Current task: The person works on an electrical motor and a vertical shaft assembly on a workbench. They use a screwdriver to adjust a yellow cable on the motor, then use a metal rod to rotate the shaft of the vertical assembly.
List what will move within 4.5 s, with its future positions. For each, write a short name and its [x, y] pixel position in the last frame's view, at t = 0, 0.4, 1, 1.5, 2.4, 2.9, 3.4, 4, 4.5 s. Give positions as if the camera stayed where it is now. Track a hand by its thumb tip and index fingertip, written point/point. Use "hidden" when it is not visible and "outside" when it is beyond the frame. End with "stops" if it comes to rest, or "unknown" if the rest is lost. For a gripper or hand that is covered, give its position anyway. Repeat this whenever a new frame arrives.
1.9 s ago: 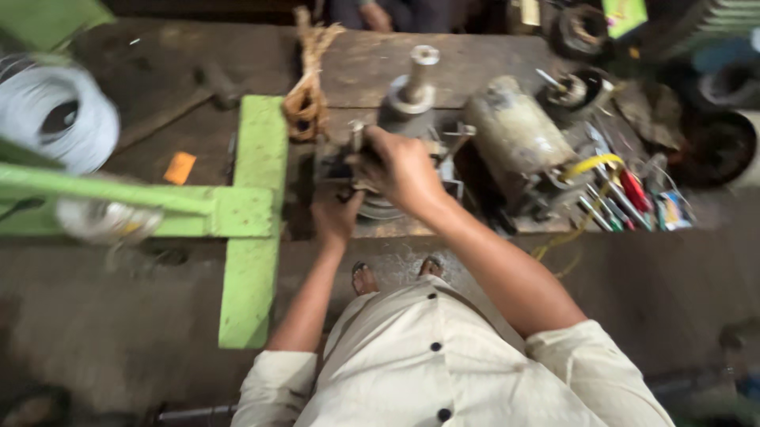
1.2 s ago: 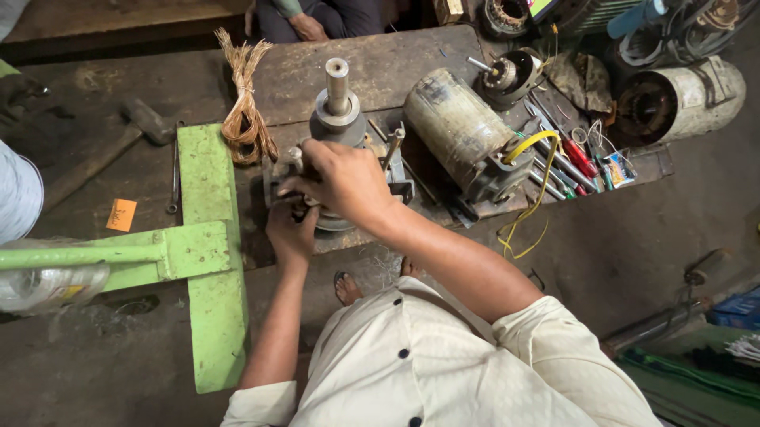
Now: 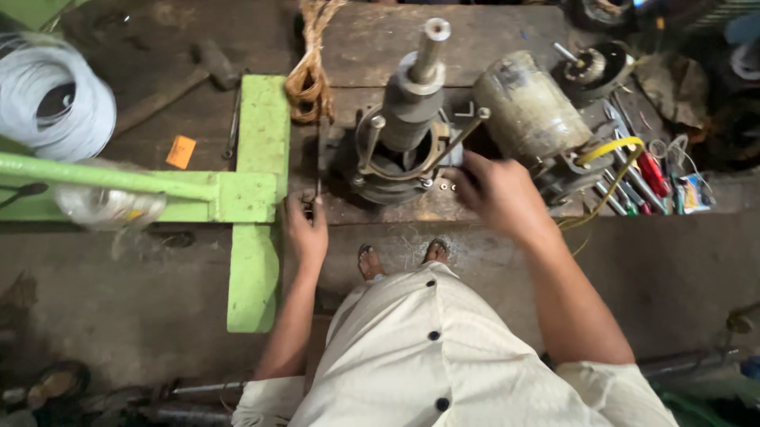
rotor shaft assembly with cast housing: [401, 125] [401, 125] [399, 124] [400, 125] [374, 128] [382, 101] stops
long steel bolt: [483, 182] [483, 186] [521, 174] [473, 173] [453, 168] [425, 149] [357, 143] [360, 144] [364, 141]
small hex nut: [443, 186] [443, 186] [443, 186] [443, 186] [443, 186] [443, 186] hidden hidden [349, 197]
left hand: [320, 200]/[310, 194] [325, 204]/[313, 187] [329, 146]/[312, 128] [330, 136]/[316, 129] [403, 212]/[396, 197] [319, 229]/[317, 223] [453, 203]/[459, 185] [449, 220]/[455, 204] [362, 200]/[353, 192]
right hand: [452, 178]/[455, 169] [490, 193]/[486, 183] [540, 158]/[548, 158] [455, 187]/[467, 162] [450, 160]/[460, 150] [443, 129]/[453, 119] [348, 132]/[357, 108] [361, 142]/[358, 117] [359, 133]/[368, 116]

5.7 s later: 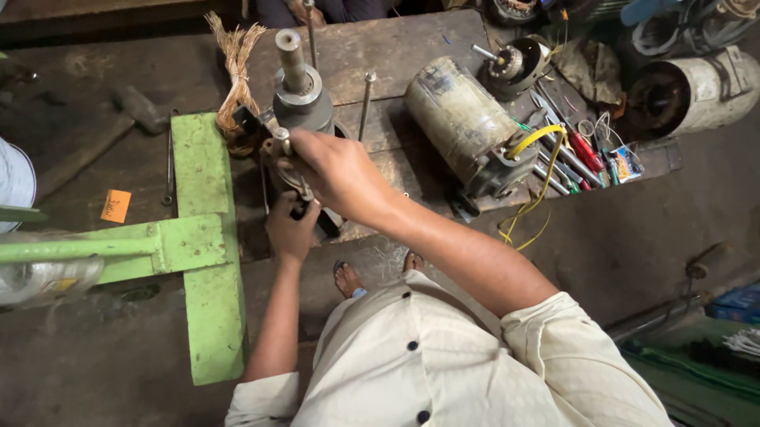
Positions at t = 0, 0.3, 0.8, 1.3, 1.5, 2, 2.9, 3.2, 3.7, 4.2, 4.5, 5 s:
rotor shaft assembly with cast housing: [306, 122] [306, 122] [306, 122] [306, 122] [306, 122] [306, 122] [306, 122] [306, 122] [304, 138] [307, 153] [313, 162] [308, 146]
long steel bolt: [292, 164] [294, 166] [290, 168] [290, 167] [299, 176] [285, 173] [291, 181] [357, 156] stops
long steel bolt: [264, 187] [264, 187] [264, 187] [264, 187] [264, 187] [264, 187] [264, 187] [264, 187] hidden hidden hidden [249, 257]
left hand: [314, 201]/[305, 195] [316, 206]/[306, 198] [316, 204]/[304, 197] [316, 204]/[305, 198] [316, 204]/[304, 198] [318, 206]/[306, 200] [313, 206]/[304, 198] [293, 206]/[288, 197] [259, 115]/[235, 116] [253, 173]/[234, 185] [242, 229]/[223, 229] [254, 273]/[241, 270]
right hand: [288, 162]/[290, 139] [290, 169]/[295, 148] [298, 166]/[298, 148] [283, 174]/[283, 146] [292, 176]/[299, 145] [292, 186]/[286, 139] [280, 192]/[287, 149] [389, 166]/[388, 158] [410, 214]/[396, 198] [397, 182]/[389, 179] [380, 169]/[382, 163] [370, 235]/[364, 217]

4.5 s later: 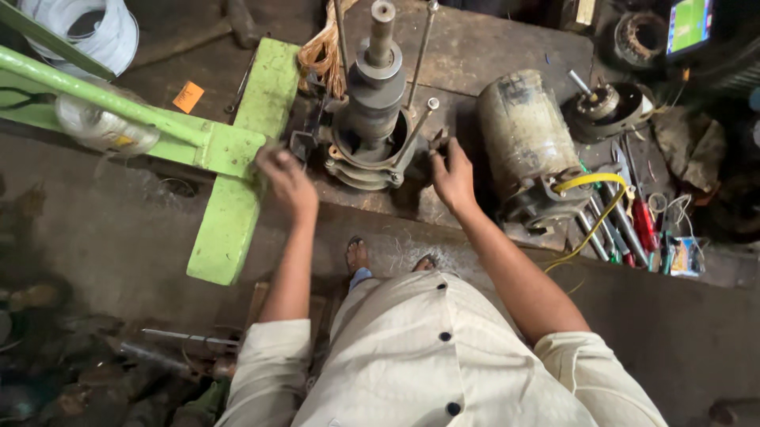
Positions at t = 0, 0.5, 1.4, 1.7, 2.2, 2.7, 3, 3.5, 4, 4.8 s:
rotor shaft assembly with cast housing: [372, 115] [375, 93] stops
long steel bolt: hidden [283, 186] [331, 138] [321, 96] [298, 74] [290, 80] [304, 86] [304, 86] [315, 87] [316, 99]
left hand: [285, 154]/[269, 148] [281, 201]/[271, 194] [315, 181]/[313, 162] [315, 170]/[311, 158] [321, 173]/[318, 161] [370, 168]/[377, 168] [324, 181]/[325, 171] [336, 177]/[328, 167] [344, 161]/[334, 154] [346, 162]/[342, 155]
right hand: [435, 151]/[439, 146] [396, 206]/[398, 188] [367, 153]/[375, 139] [364, 129]/[377, 113] [345, 117]/[358, 102] [337, 120]/[348, 103] [339, 124]/[343, 107] [336, 119]/[339, 104] [335, 120]/[339, 105] [325, 126]/[336, 108]

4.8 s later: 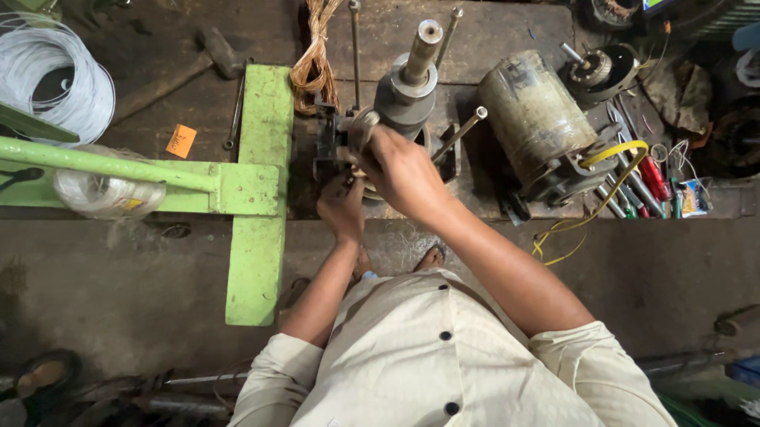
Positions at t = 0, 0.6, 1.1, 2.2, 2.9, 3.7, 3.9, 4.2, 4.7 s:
rotor shaft assembly with cast housing: [400, 113] [400, 113] [400, 113] [400, 113] [400, 113] [398, 123] [395, 126] [383, 123] [384, 133]
long steel bolt: [361, 142] [369, 149] [358, 151] [353, 158] [359, 161] stops
left hand: [357, 181]/[351, 174] [360, 179]/[351, 175] [356, 178]/[347, 172] [357, 181]/[347, 173] [366, 204]/[350, 202] [440, 60]/[424, 24] [434, 73]/[420, 34] [415, 68]/[405, 26] [504, 168]/[506, 160]
right hand: [353, 158]/[361, 139] [361, 162]/[372, 136] [357, 162]/[368, 138] [351, 163]/[363, 142] [450, 195]/[456, 175] [506, 232]/[510, 224] [510, 233]/[513, 224] [526, 236]/[528, 227] [602, 241]/[608, 239]

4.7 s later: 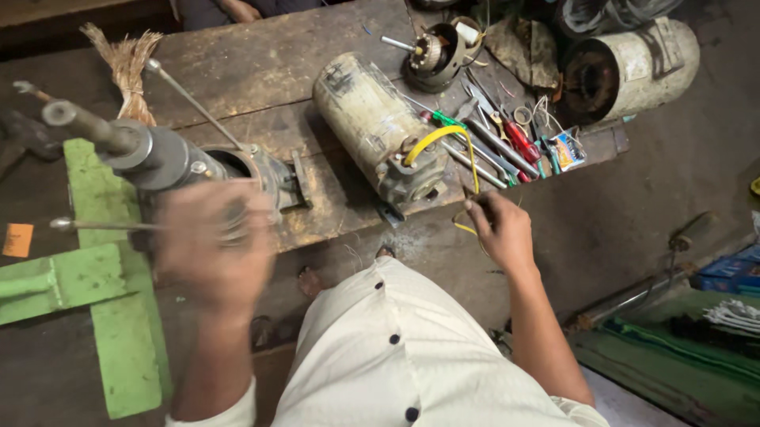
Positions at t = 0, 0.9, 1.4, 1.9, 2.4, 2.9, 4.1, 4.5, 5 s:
beige electric motor with yellow cable: [378, 128] [378, 128] [378, 128] [404, 125] [406, 139] [400, 138] [379, 136] stops
small steel hammer: [499, 142] [506, 134] [499, 129] [506, 129] [513, 114] [497, 98] [474, 163] [442, 190] [442, 165]
left hand: [252, 198]/[241, 192] [401, 202]/[380, 168] [405, 228]/[394, 212] [468, 167]/[445, 140] [457, 157]/[428, 140] [446, 163]/[423, 143] [368, 150]/[374, 163] stops
right hand: [467, 207]/[476, 203] [510, 128]/[511, 107] [508, 137]/[519, 117] [506, 161]/[509, 163] [534, 142]/[517, 127] [523, 116]/[501, 97] [498, 174]/[478, 163] [461, 198]/[439, 189] [456, 173]/[445, 176]

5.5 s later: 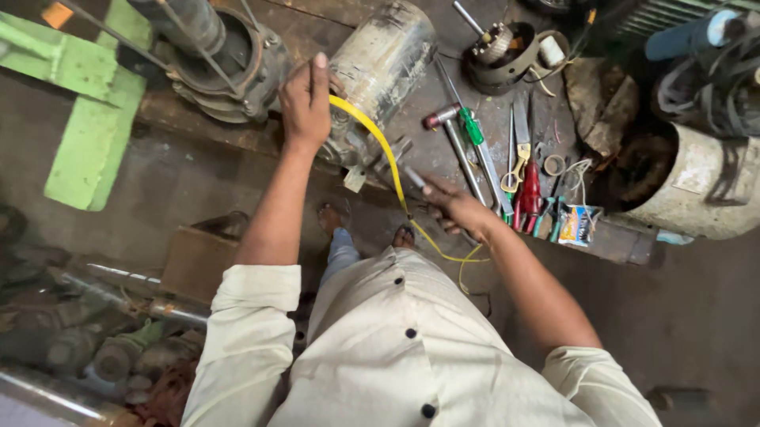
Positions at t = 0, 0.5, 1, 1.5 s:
small steel hammer: [416, 180] [440, 161] [411, 183] [439, 164]
left hand: [323, 61]/[336, 84] [318, 65]/[332, 89] [292, 67]/[318, 67] [277, 68]/[311, 68]
right hand: [420, 198]/[412, 180] [441, 175]/[448, 159] [418, 199]/[408, 179] [439, 182]/[440, 166]

